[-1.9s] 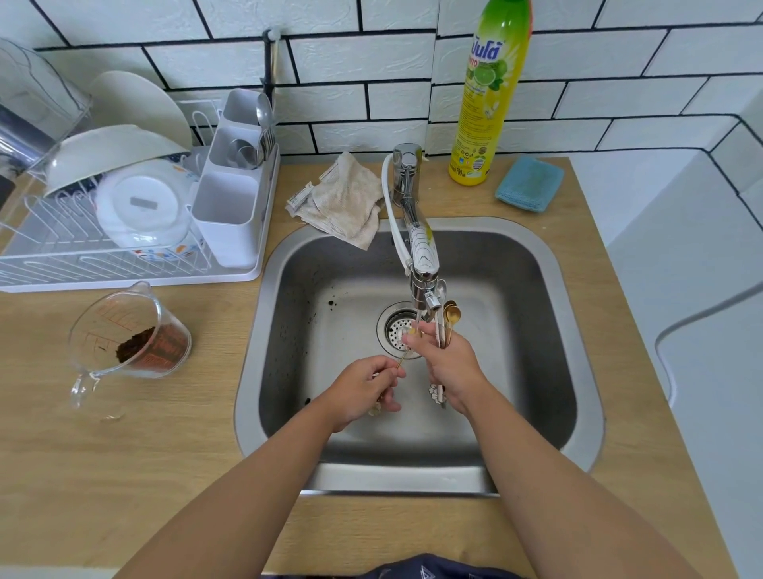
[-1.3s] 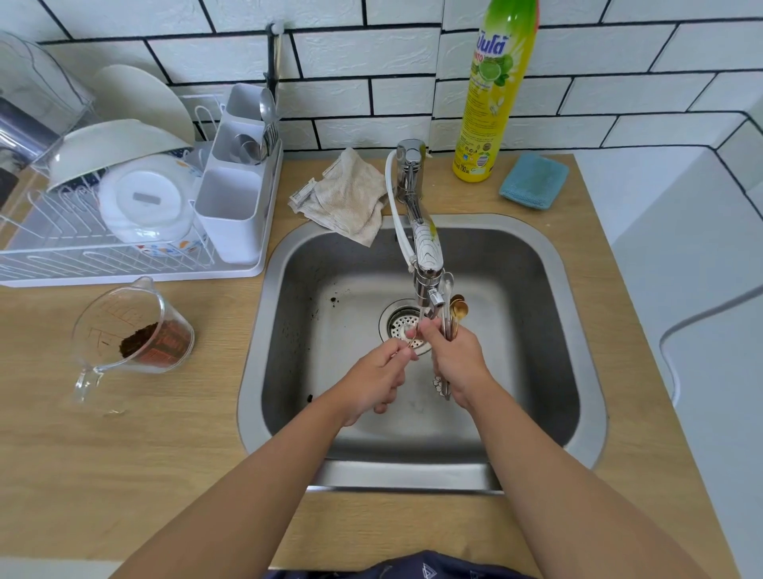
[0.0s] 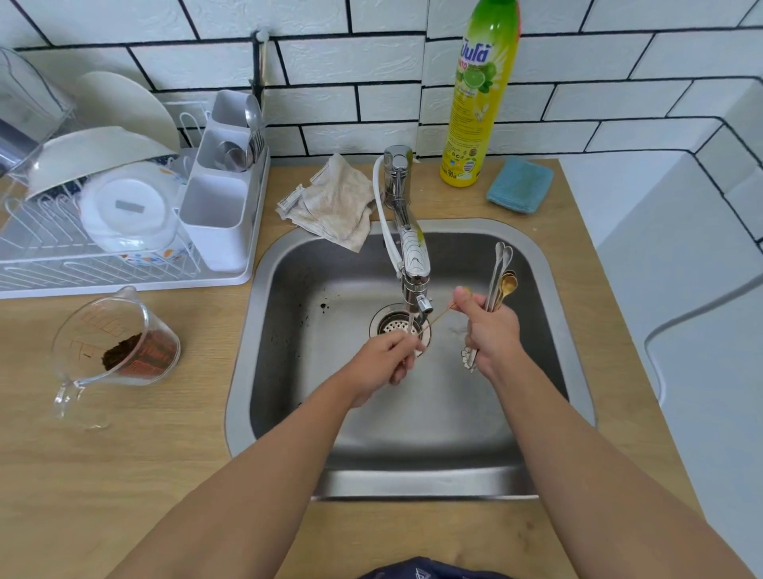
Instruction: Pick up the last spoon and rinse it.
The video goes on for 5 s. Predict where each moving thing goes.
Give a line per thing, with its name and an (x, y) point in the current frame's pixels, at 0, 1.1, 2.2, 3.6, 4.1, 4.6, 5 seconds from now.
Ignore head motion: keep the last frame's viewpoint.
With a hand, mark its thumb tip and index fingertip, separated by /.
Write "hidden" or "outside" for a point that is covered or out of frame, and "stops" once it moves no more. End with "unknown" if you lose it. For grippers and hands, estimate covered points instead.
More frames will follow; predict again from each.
gold spoon with flower-shaped end: (436, 319) (436, 329) (392, 367) (423, 347) hidden hidden hidden
bunch of gold and silver spoons: (490, 307) (490, 318) (440, 340) (432, 336) (423, 341) (385, 368) (380, 370)
left hand: (415, 338)/(421, 353) (410, 327)/(401, 359) (386, 373)/(394, 390) (410, 372)/(414, 368) (429, 352)/(423, 358) (392, 380)/(390, 393) (392, 373)/(388, 388)
right hand: (457, 289)/(454, 306) (456, 306)/(470, 304) (421, 328)/(413, 338) (416, 317)/(405, 327) (419, 318)/(391, 339) (404, 337)/(405, 327) (400, 335)/(407, 341)

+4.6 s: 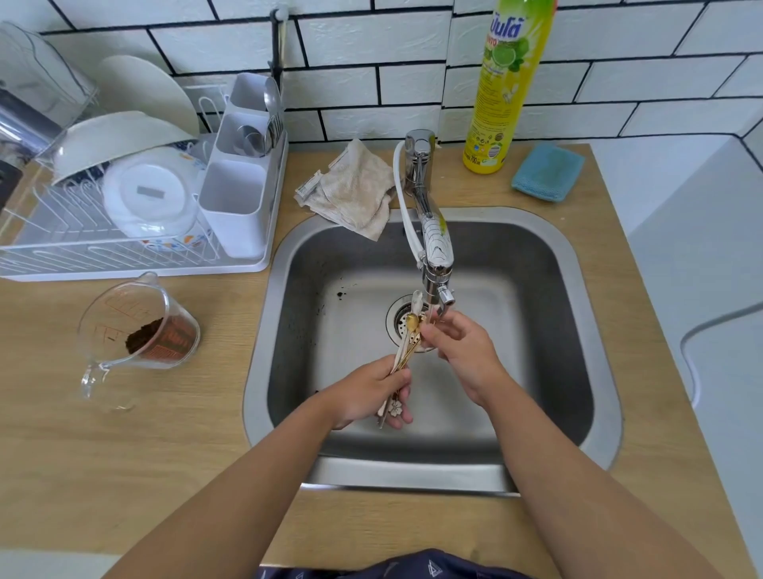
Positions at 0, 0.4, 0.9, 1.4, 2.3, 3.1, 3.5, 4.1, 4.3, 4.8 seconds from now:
bunch of gold and silver spoons: (402, 359) (397, 361) (391, 357) (389, 351) (394, 357) (393, 357) (398, 361) (409, 376) (406, 369) (418, 353)
left hand: (409, 371)/(407, 384) (409, 365)/(405, 379) (404, 358)/(402, 375) (398, 352)/(401, 368) (405, 358)/(403, 372) (402, 357)/(405, 371) (404, 362)/(411, 378) (414, 376)/(421, 395) (410, 369)/(415, 385) (423, 350)/(427, 369)
right hand: (422, 328)/(423, 318) (418, 326)/(425, 332) (422, 330)/(419, 326) (418, 331)/(419, 320) (415, 324)/(416, 313) (418, 324)/(416, 317) (422, 320)/(415, 319) (437, 312)/(426, 317) (436, 315)/(419, 319) (419, 316)/(413, 329)

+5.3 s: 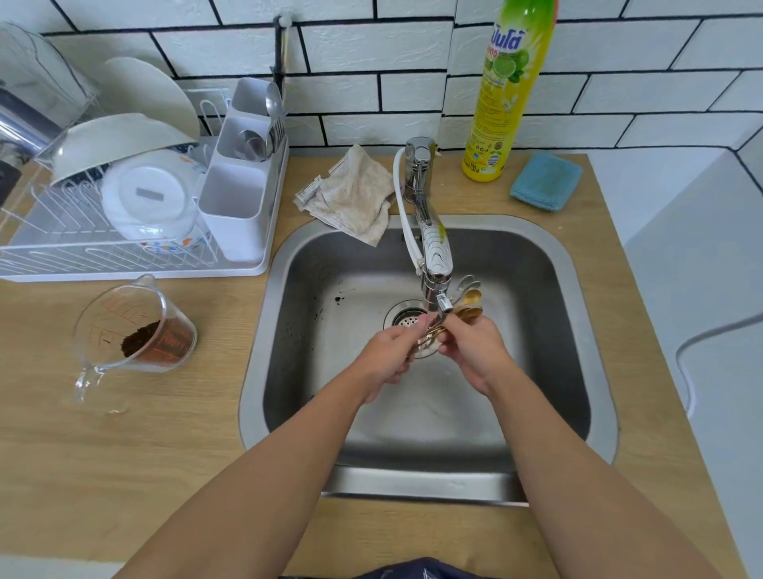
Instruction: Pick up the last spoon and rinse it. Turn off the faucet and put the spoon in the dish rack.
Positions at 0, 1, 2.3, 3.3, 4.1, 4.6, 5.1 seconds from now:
bunch of gold and silver spoons: (434, 327) (460, 334) (410, 356) (385, 360) (344, 301) (352, 353) (346, 340)
left hand: (427, 325)/(422, 346) (455, 346)/(432, 349) (406, 362)/(403, 379) (395, 360)/(387, 382) (350, 323)/(351, 348) (346, 362)/(341, 383) (338, 355)/(336, 368)
right hand: (435, 313)/(427, 317) (461, 318)/(457, 317) (412, 326)/(414, 341) (394, 326)/(402, 315) (482, 306)/(496, 317) (463, 370)/(453, 355) (455, 333)/(466, 310)

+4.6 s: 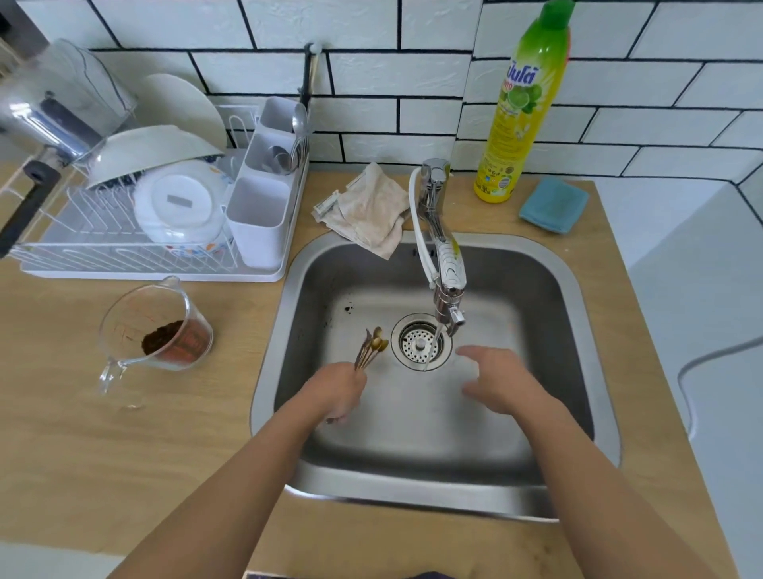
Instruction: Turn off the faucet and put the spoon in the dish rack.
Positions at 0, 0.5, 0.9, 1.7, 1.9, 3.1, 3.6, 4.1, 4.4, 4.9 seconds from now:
bunch of gold and silver spoons: (361, 362) (356, 349) (357, 339) (356, 345) (353, 349) (351, 342) (348, 340) (435, 361) (461, 372) (473, 353)
left hand: (355, 371)/(349, 391) (348, 363)/(344, 376) (358, 344)/(350, 365) (358, 350)/(350, 373) (355, 354)/(348, 376) (351, 361)/(340, 370) (348, 367)/(341, 370) (442, 369)/(439, 392) (429, 343)/(438, 390) (383, 347)/(423, 360)
right hand: (469, 384)/(460, 369) (462, 347)/(474, 325) (458, 200)/(442, 150) (479, 287)/(478, 272) (477, 347)/(476, 340) (478, 344)/(483, 343) (491, 324)/(487, 318) (440, 347)/(429, 359) (472, 350)/(457, 359) (459, 351)/(452, 353)

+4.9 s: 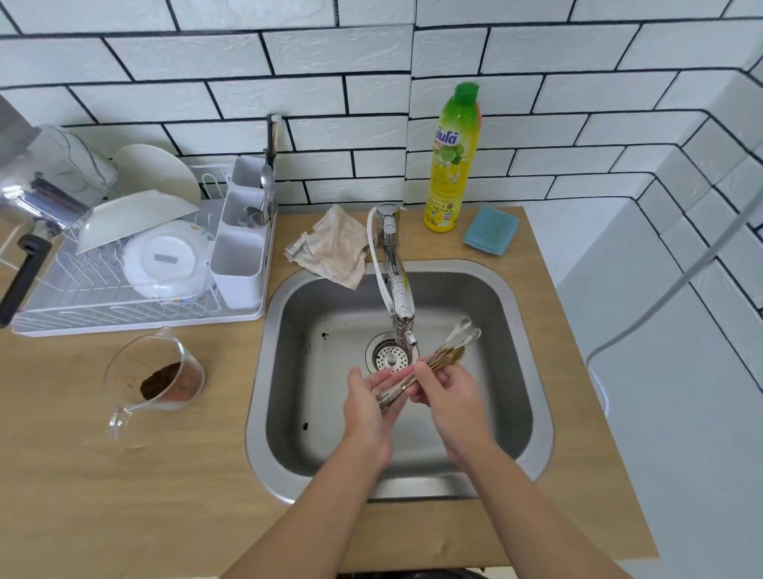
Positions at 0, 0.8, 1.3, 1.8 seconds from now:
bunch of gold and silver spoons: (429, 365) (448, 345) (252, 185) (262, 241)
left hand: (356, 369)/(391, 375) (301, 332)/(335, 327) (169, 217)/(198, 214) (195, 232)/(212, 226)
right hand: (418, 366)/(413, 368) (437, 337)/(426, 338) (243, 185)/(237, 197) (251, 246)/(255, 255)

